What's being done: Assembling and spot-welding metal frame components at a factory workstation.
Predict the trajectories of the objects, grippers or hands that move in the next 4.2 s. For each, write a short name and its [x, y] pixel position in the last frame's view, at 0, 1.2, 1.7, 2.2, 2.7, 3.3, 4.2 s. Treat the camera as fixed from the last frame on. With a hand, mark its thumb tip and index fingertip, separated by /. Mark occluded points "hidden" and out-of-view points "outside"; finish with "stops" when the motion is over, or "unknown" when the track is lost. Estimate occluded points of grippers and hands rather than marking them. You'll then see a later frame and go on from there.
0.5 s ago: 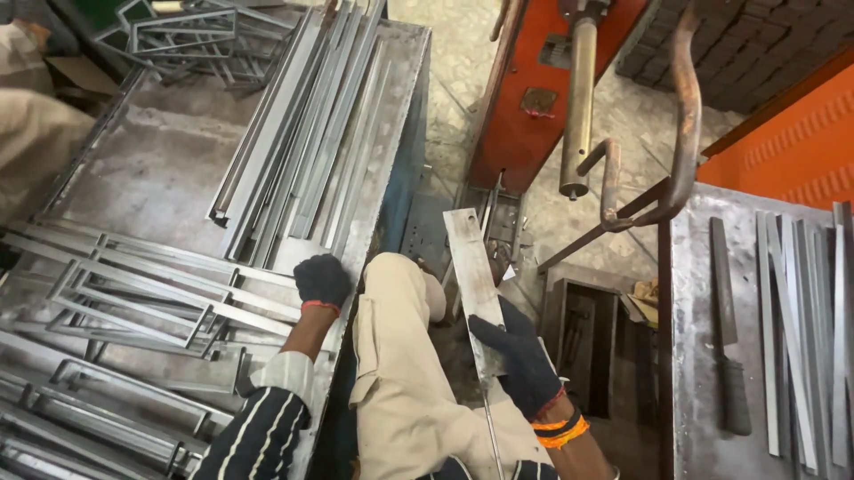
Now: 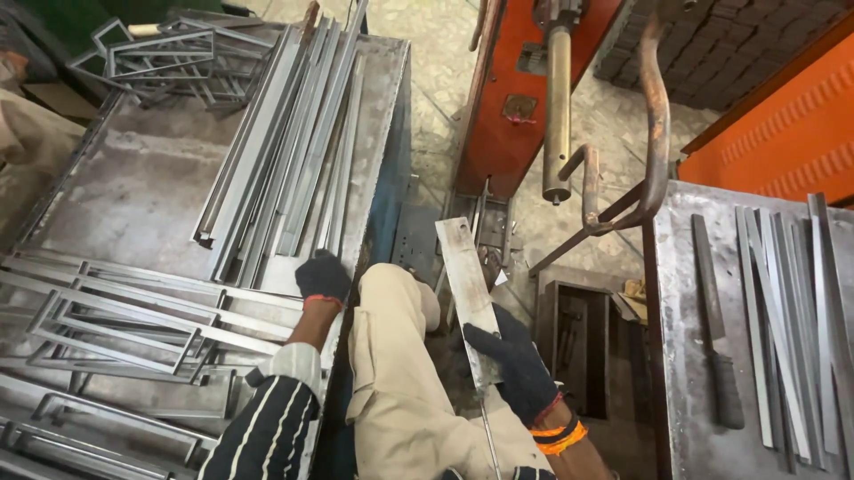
flat metal plate jig: [470, 300] [441, 217] [404, 254] [337, 301] [352, 301] [368, 285] [376, 284]
long metal angle strip: [336, 120] [421, 203] [380, 281] [305, 356] [299, 368] [322, 346] [336, 341]
welded metal frame with crossbars: [80, 408] [80, 408] [80, 408] [80, 408] [133, 430] [83, 398] [137, 431]
left hand: [336, 270]/[332, 274] [431, 286]/[429, 264] [375, 218]/[392, 221] [296, 258]/[328, 261] [184, 386]/[179, 377] [150, 378]/[157, 382] [167, 408]/[166, 377]
right hand: [469, 329]/[461, 313] [434, 255]/[454, 241] [405, 283]/[418, 264] [399, 336]/[361, 372] [401, 333]/[383, 373] [420, 319]/[393, 358] [429, 315]/[399, 354]

